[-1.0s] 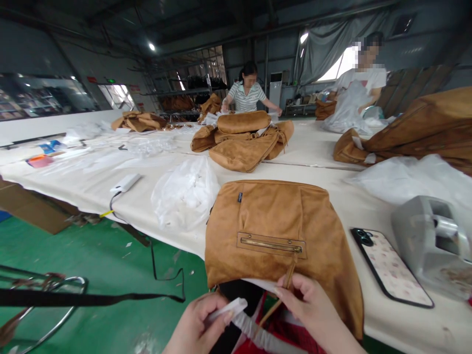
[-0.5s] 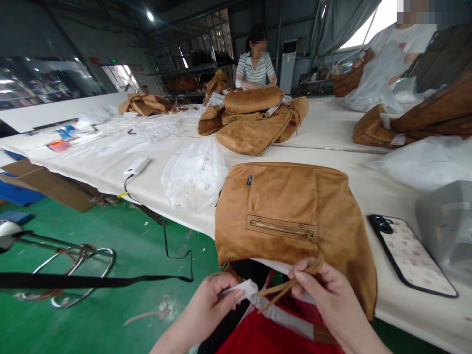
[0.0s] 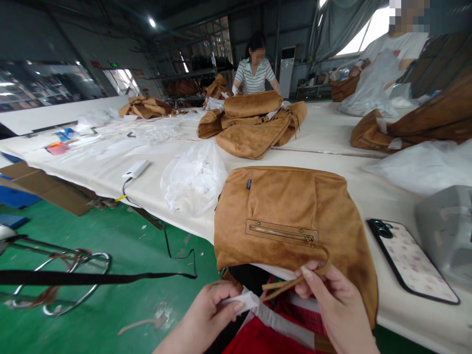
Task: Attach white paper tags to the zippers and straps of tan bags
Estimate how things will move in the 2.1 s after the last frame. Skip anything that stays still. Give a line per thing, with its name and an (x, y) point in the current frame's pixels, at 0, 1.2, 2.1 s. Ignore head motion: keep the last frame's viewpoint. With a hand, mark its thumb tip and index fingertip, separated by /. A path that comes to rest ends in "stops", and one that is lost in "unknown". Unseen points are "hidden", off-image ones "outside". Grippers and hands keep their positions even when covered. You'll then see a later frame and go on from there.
long white paper sleeve: (242, 301) (252, 290) (283, 263)
left hand: (245, 299)/(236, 320) (256, 290)/(252, 305) (282, 264)/(275, 283)
right hand: (302, 273)/(303, 270) (286, 276)/(279, 270) (318, 265)/(314, 248)

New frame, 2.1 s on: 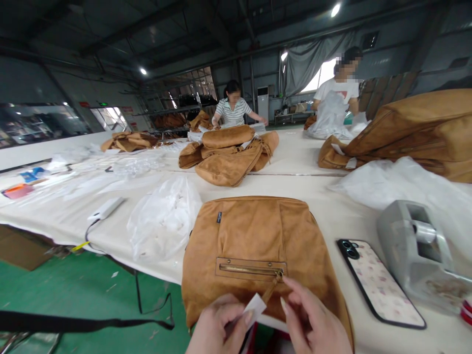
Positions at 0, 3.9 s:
long white paper sleeve: (253, 309) (268, 284)
left hand: (251, 311)/(246, 338) (272, 276)/(265, 274)
right hand: (287, 306)/(283, 285) (282, 279)/(281, 304)

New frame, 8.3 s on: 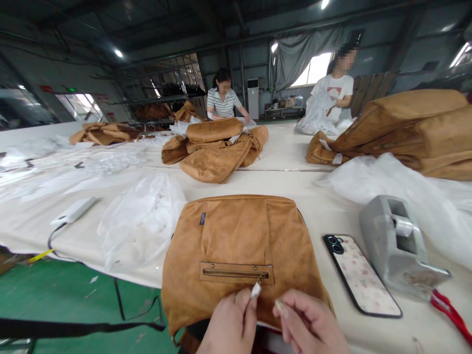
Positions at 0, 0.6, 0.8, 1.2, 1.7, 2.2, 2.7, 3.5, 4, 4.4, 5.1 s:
long white paper sleeve: (255, 292) (256, 296) (256, 295) (258, 310) (256, 308) (257, 301) (254, 307) (254, 302) (245, 321) (247, 312) (243, 333)
left hand: (253, 299)/(258, 315) (253, 306)/(259, 315) (253, 290)/(254, 315) (257, 303)/(253, 335) (254, 297)/(259, 335) (242, 320)/(253, 299) (245, 318)/(250, 299) (251, 299)/(251, 319) (246, 307)/(249, 328) (250, 314)/(251, 326) (247, 316)/(253, 340)
right hand: (276, 304)/(277, 328) (254, 300)/(267, 321) (254, 303)/(264, 323) (256, 309)/(260, 328) (255, 299)/(263, 330) (256, 295)/(265, 338) (253, 318)/(262, 341) (256, 312)/(259, 332) (253, 312)/(256, 331) (251, 310)/(254, 326) (249, 309)/(247, 324)

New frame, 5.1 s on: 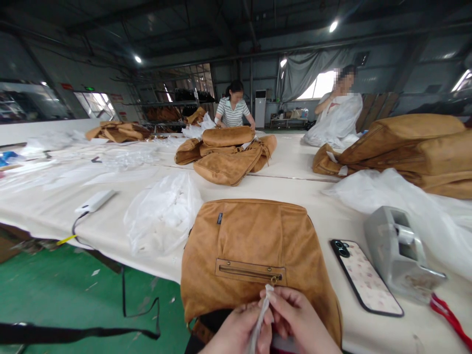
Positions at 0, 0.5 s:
long white paper sleeve: (261, 315) (276, 334)
left hand: (266, 299)/(269, 322) (184, 292)/(191, 299)
right hand: (267, 293)/(263, 309) (285, 294)/(284, 309)

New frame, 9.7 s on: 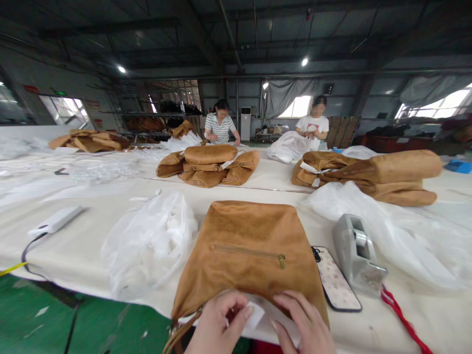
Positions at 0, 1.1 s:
small white paper tag: (253, 316) (269, 284)
left hand: (251, 309)/(248, 323) (266, 278)/(265, 287)
right hand: (278, 321)/(273, 304) (283, 285)/(281, 292)

